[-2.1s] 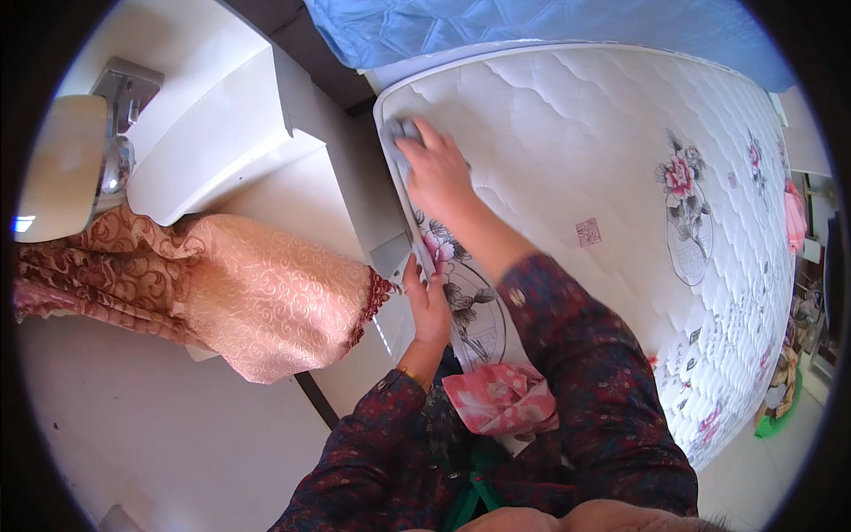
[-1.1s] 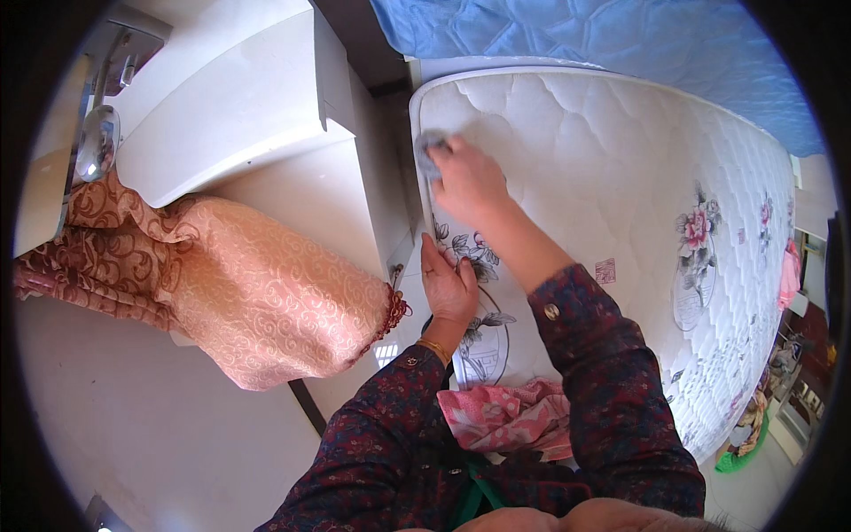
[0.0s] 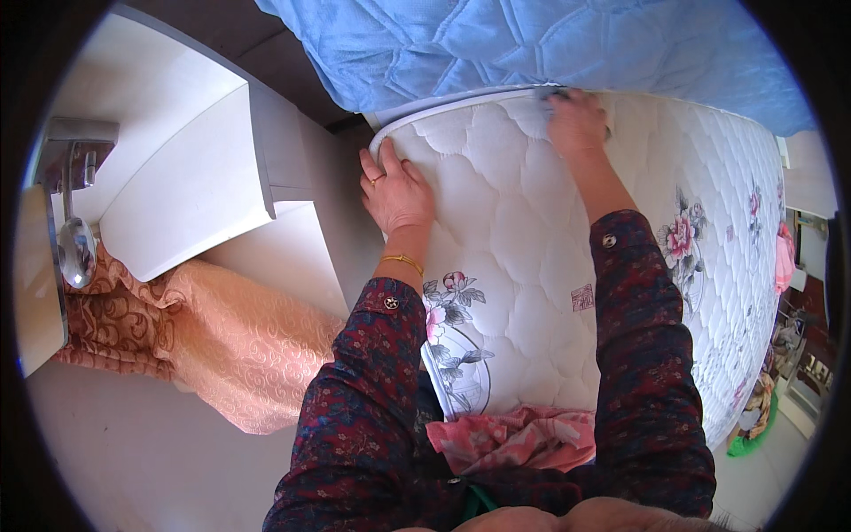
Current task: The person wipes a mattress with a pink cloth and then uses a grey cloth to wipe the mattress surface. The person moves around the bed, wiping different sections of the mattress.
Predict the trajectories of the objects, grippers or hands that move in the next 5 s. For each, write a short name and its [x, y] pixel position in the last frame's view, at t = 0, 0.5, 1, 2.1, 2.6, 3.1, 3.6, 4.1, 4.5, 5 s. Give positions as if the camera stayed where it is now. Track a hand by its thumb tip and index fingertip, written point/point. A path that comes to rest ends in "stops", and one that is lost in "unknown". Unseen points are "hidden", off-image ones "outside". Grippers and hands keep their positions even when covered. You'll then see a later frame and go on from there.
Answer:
grey cloth: [561, 102] [542, 102] [404, 128] [407, 160] [577, 103] [680, 120] [654, 115] [658, 119] [700, 128] [667, 109]
left hand: [407, 164]/[385, 143] [412, 163]/[381, 144] [406, 164]/[382, 146] [343, 174]/[350, 159] [534, 142]/[528, 113] [563, 158]/[560, 120] [553, 160]/[552, 120] stops
right hand: [555, 112]/[552, 101] [535, 112]/[532, 99] [397, 156]/[396, 146] [391, 190]/[393, 186] [558, 112]/[556, 106] [671, 114]/[670, 113] [647, 115]/[646, 111] [657, 118]/[654, 112] [683, 107]/[684, 108] [660, 112]/[655, 101]

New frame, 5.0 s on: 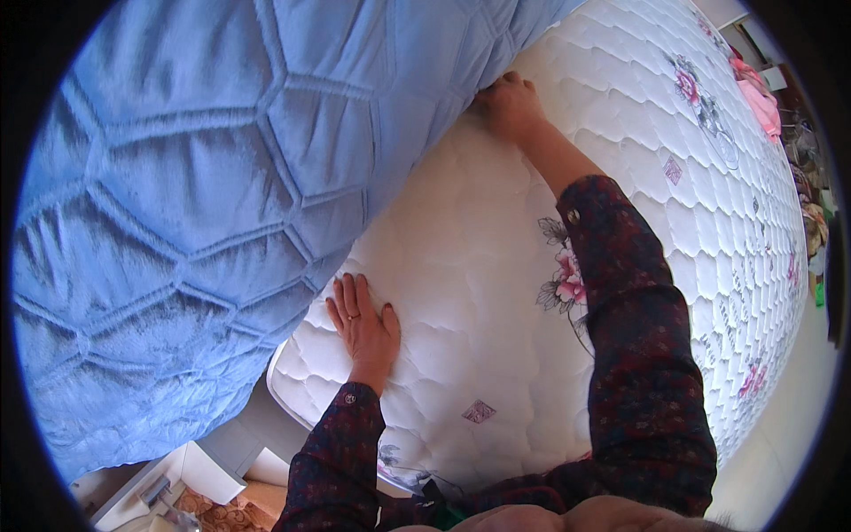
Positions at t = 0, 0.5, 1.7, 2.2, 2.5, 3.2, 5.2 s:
grey cloth: [488, 101] [433, 483] [468, 517] [477, 531] outside outside outside
pink floral cloth: [539, 475] [539, 475] [524, 432] [614, 438] [582, 455] [490, 489] [547, 477]
left hand: [387, 309]/[358, 277] [386, 298]/[360, 271] [466, 509]/[465, 495] [465, 526]/[465, 512] outside/[432, 523] outside outside
right hand: [481, 115]/[468, 105] [440, 482]/[427, 489] [537, 502]/[574, 483] [697, 508]/[700, 493] unknown

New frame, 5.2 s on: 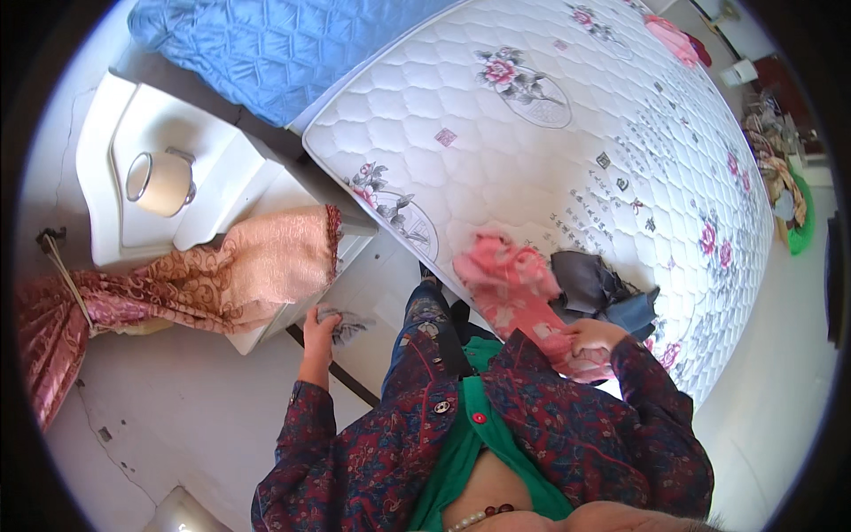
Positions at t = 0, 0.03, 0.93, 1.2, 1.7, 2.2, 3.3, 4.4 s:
grey cloth: [344, 326] [344, 328] [333, 311] [333, 307] [362, 283] [432, 283] [615, 428] [659, 487]
pink floral cloth: [521, 295] [524, 301] [449, 241] [483, 337] [551, 272] [538, 236] stops
left hand: [336, 315]/[330, 304] [337, 317]/[331, 306] [325, 301]/[319, 291] [326, 297]/[321, 286] [356, 272]/[355, 257] [436, 270]/[440, 258] [625, 426]/[629, 417] [667, 484]/[668, 477]
right hand: [571, 346]/[556, 331] [577, 351]/[561, 337] [507, 335]/[504, 331] [547, 358]/[530, 343] [632, 347]/[649, 306] [515, 445]/[517, 430] unknown

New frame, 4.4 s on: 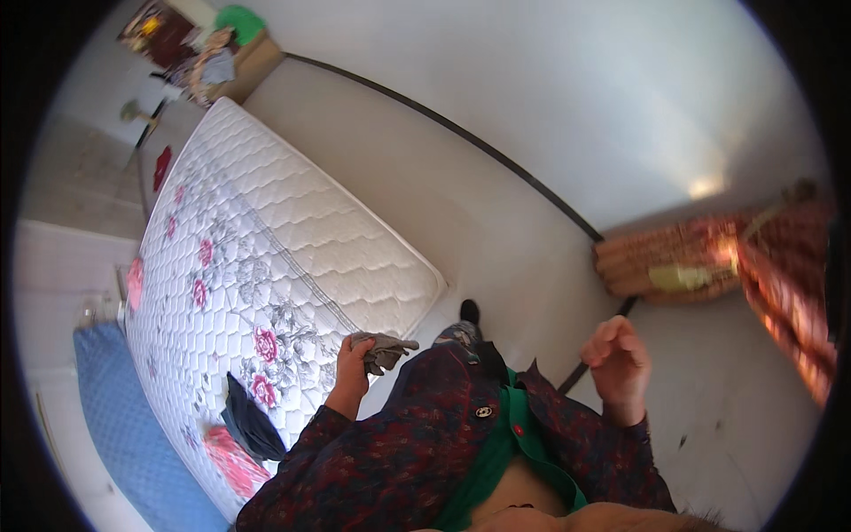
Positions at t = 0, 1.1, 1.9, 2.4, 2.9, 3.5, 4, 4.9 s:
grey cloth: [383, 351] [359, 150] [261, 74] [228, 77] [202, 72] [182, 64] [163, 86] [130, 137]
left hand: [369, 340]/[366, 333] [339, 156]/[340, 161] [251, 79]/[252, 82] [219, 81]/[222, 83] [194, 79]/[197, 77] [176, 68]/[180, 68] [163, 90]/[166, 93] [125, 142]/[129, 139]
right hand: [626, 337]/[612, 340] [397, 34]/[393, 39] [298, 25]/[295, 29] [244, 26]/[242, 30] [226, 29]/[224, 32] [184, 59]/[180, 64] [156, 89]/[156, 91] [128, 136]/[128, 142]

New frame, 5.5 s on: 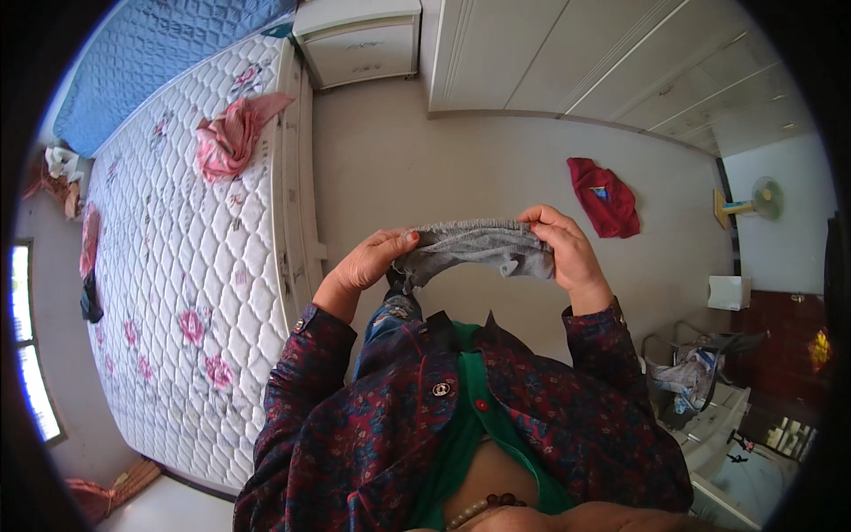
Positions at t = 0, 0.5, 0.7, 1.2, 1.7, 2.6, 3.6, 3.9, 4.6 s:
grey cloth: [475, 249] [417, 117] [417, 97] [381, 89] [355, 63] [264, 61] [219, 54] [182, 69] [150, 98]
left hand: [414, 235]/[432, 242] [370, 107]/[388, 107] [370, 84]/[384, 100] [360, 96]/[365, 85] [289, 99]/[316, 89] [258, 73]/[256, 79] [195, 109]/[186, 116] [195, 124]/[181, 131] unknown
right hand: [538, 226]/[520, 221] [501, 102]/[489, 98] [484, 67]/[473, 66] [443, 46]/[412, 53] [400, 27]/[386, 30] [286, 43]/[289, 42] [216, 52]/[214, 56] [180, 68]/[178, 68] [154, 96]/[149, 97]

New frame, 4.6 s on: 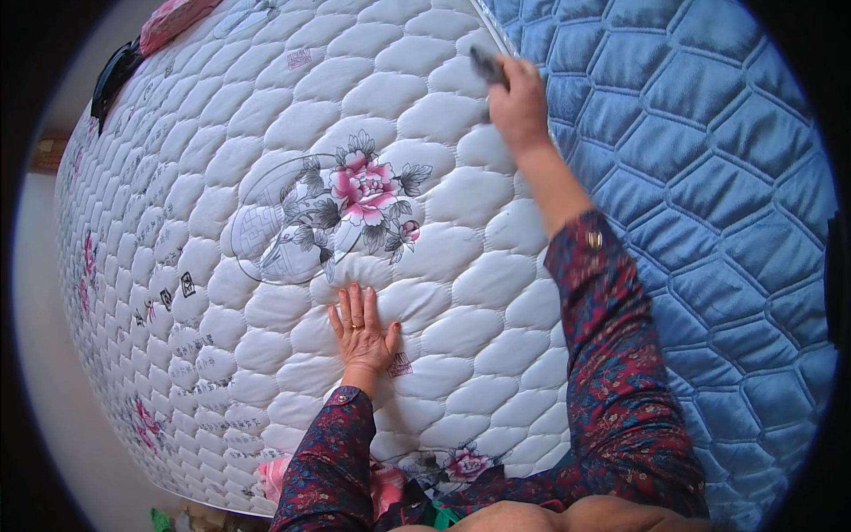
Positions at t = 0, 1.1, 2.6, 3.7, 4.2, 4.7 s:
grey cloth: [489, 69] [650, 418] [510, 362] [506, 374] [498, 375] [497, 376]
pink floral cloth: [372, 485] [333, 480] [214, 302] [251, 208] [383, 62] [500, 213]
right hand: [500, 87]/[494, 64] [657, 422]/[674, 392] [509, 363]/[515, 340] [505, 375]/[510, 354] [498, 383]/[504, 362] [498, 381]/[501, 362]

